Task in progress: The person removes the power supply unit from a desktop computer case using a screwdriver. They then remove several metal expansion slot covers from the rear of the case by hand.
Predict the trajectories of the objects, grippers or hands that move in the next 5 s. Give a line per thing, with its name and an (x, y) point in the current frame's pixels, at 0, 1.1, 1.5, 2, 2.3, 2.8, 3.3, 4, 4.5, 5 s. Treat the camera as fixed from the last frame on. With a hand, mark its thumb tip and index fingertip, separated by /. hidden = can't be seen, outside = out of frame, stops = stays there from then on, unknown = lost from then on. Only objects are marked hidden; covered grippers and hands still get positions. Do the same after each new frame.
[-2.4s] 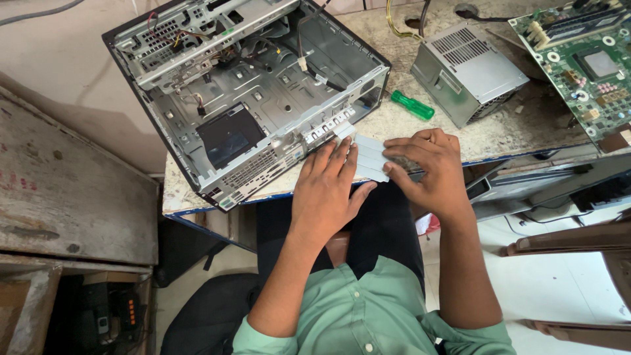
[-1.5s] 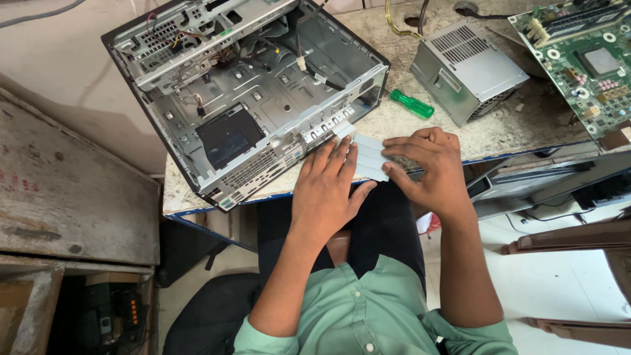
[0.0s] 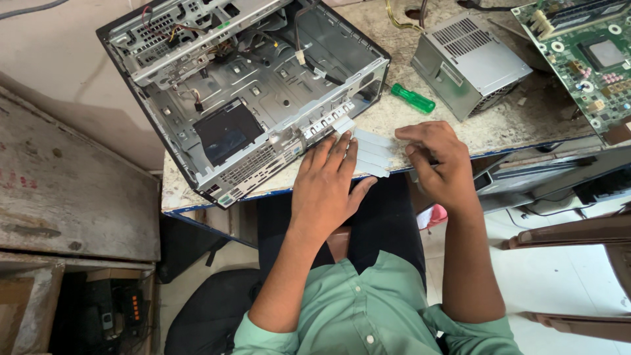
left hand: (373, 181)/(352, 141) (373, 181)/(354, 140) (373, 180)/(354, 140) (374, 182)/(356, 135) (372, 180)/(348, 133) (360, 190)/(361, 175) (362, 188)/(363, 172) (321, 189)/(319, 175) (329, 173)/(324, 167) (355, 150)/(342, 142)
right hand: (408, 150)/(400, 135) (382, 172)/(385, 150) (380, 198)/(379, 165) (380, 197)/(379, 167) (380, 197)/(380, 162) (375, 185)/(407, 110) (375, 182)/(393, 121) (440, 147)/(432, 124) (407, 138)/(401, 132) (379, 126)/(366, 122)

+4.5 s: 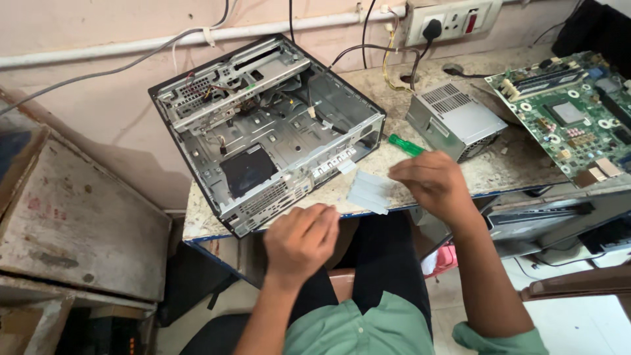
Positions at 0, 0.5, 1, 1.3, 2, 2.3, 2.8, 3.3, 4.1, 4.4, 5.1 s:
metal expansion slot cover: (367, 204) (367, 204) (368, 206) (367, 205) (364, 208) (368, 207) (333, 169) (300, 136) hidden hidden hidden
metal expansion slot cover: (370, 196) (370, 196) (371, 199) (371, 198) (370, 203) (375, 201) (340, 159) (308, 128) hidden hidden hidden
metal expansion slot cover: (373, 188) (373, 188) (374, 191) (374, 190) (374, 195) (379, 189) (366, 160) (338, 124) hidden hidden hidden
metal expansion slot cover: (376, 179) (376, 179) (377, 185) (378, 186) (378, 191) (386, 185) (375, 157) (349, 123) hidden hidden hidden
left hand: (332, 212)/(327, 208) (356, 193)/(344, 186) (358, 189)/(348, 188) (358, 189)/(348, 191) (354, 189)/(349, 193) (357, 185)/(352, 186) (321, 140)/(314, 139) (290, 112)/(284, 109) (149, 68)/(153, 12) (132, 77)/(142, 21) (268, 131)/(263, 127)
right hand: (403, 183)/(396, 177) (377, 172)/(366, 169) (370, 176)/(362, 172) (369, 178)/(363, 173) (368, 177)/(361, 174) (375, 173)/(363, 168) (369, 137)/(356, 134) (346, 101)/(338, 97) outside (393, 25)/outside (329, 159)/(333, 146)

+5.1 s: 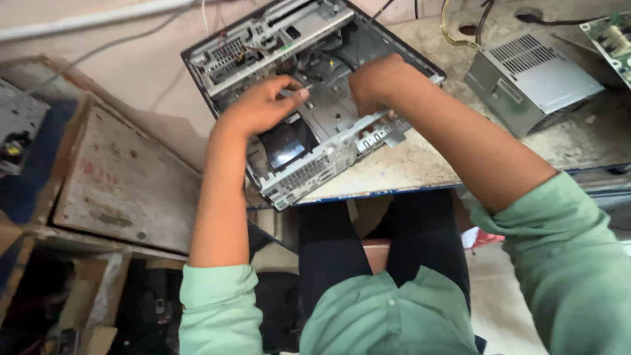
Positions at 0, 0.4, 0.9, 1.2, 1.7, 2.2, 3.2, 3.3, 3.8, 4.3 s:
metal expansion slot cover: hidden hidden hidden hidden (353, 76) (354, 98) (350, 111) (348, 113) (350, 113) (381, 65)
left hand: (305, 96)/(300, 91) (308, 95)/(301, 96) (318, 78)/(311, 75) (335, 95)/(334, 90) (355, 91)/(342, 63) (348, 113)/(349, 106) (340, 123)/(345, 121) (336, 125)/(344, 120) (336, 127)/(346, 118) (336, 123)/(357, 115)
right hand: (371, 126)/(376, 111) (380, 108)/(376, 100) (374, 110)/(371, 100) (371, 112)/(367, 114) (360, 74)/(353, 53) (363, 102)/(362, 88) (359, 111)/(361, 102) (358, 117)/(357, 106) (359, 113)/(357, 106) (379, 43)/(384, 34)

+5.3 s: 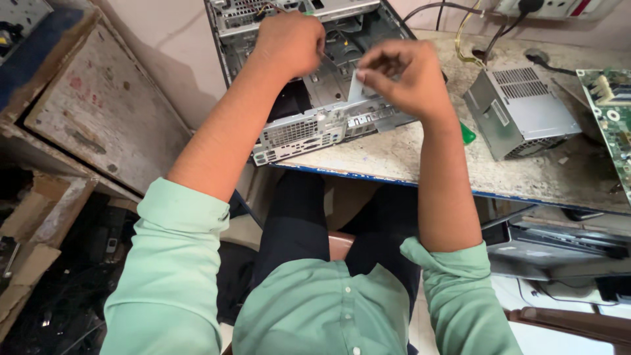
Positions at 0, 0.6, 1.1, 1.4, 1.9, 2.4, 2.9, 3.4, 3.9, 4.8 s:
metal expansion slot cover: (330, 64) (333, 81) (334, 83) (335, 85) (343, 28) (336, 32) (343, 23) (368, 64) (385, 65) (349, 78)
metal expansion slot cover: hidden hidden hidden hidden hidden hidden (352, 76) (437, 143) (432, 128) hidden
metal expansion slot cover: hidden hidden hidden hidden hidden hidden (363, 59) (456, 133) (451, 141) (451, 141)
metal expansion slot cover: (355, 89) (348, 106) (347, 99) hidden hidden hidden (367, 55) (459, 126) (455, 130) (455, 130)
left hand: (312, 55)/(316, 52) (322, 70)/(323, 62) (323, 73)/(324, 64) (323, 75)/(325, 68) (351, 7)/(347, 2) (343, 9)/(341, 4) outside (364, 60)/(372, 42) (365, 88)/(393, 46) (343, 75)/(338, 63)
right hand: (359, 76)/(361, 69) (362, 101)/(351, 92) (362, 91)/(351, 85) (353, 94)/(350, 87) (366, 88)/(350, 84) (347, 115)/(331, 109) (379, 75)/(371, 50) (449, 145)/(452, 117) (425, 74)/(436, 32) (362, 84)/(358, 66)

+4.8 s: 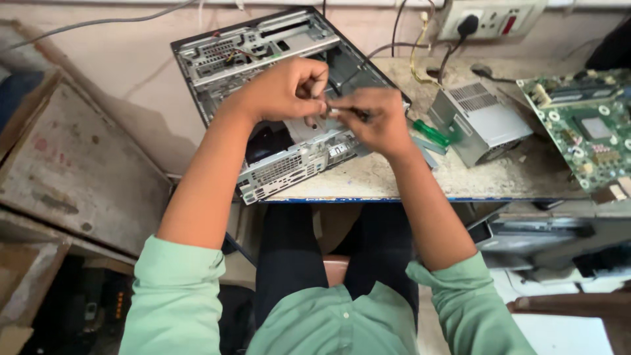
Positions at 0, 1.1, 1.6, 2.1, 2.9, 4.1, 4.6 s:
metal expansion slot cover: (323, 110) (329, 123) (328, 140) (330, 140) (330, 137) (330, 142) (330, 143)
left hand: (318, 109)/(311, 98) (326, 132)/(311, 135) (323, 128)/(317, 137) (329, 128)/(323, 136) (322, 134)/(327, 140) (329, 134)/(318, 142) (331, 136)/(320, 144)
right hand: (337, 115)/(331, 100) (344, 128)/(328, 112) (352, 147)/(350, 133) (338, 159)/(340, 137) (336, 154)/(345, 134) (337, 159)/(338, 141) (338, 160)/(340, 140)

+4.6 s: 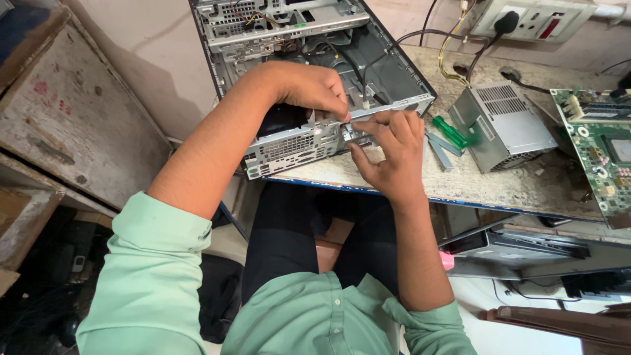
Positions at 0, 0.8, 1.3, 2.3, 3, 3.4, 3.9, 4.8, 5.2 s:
metal expansion slot cover: (441, 154) (441, 154) (441, 154) (441, 154) (441, 154) (441, 154) (440, 155) (440, 156) (396, 129)
left hand: (347, 120)/(334, 128) (345, 120)/(334, 126) (353, 114)/(356, 107) (350, 120)/(342, 122) (352, 119)/(350, 122) (349, 118)/(358, 105) (351, 115)/(348, 119) (356, 119)/(356, 126) (358, 116)/(353, 125)
right hand: (351, 146)/(357, 126) (349, 147)/(355, 125) (348, 146)/(384, 113) (348, 145)/(362, 125) (353, 145)/(360, 127) (356, 141)/(358, 121) (371, 148)/(435, 122) (451, 163)/(458, 160) (410, 140)/(410, 134)

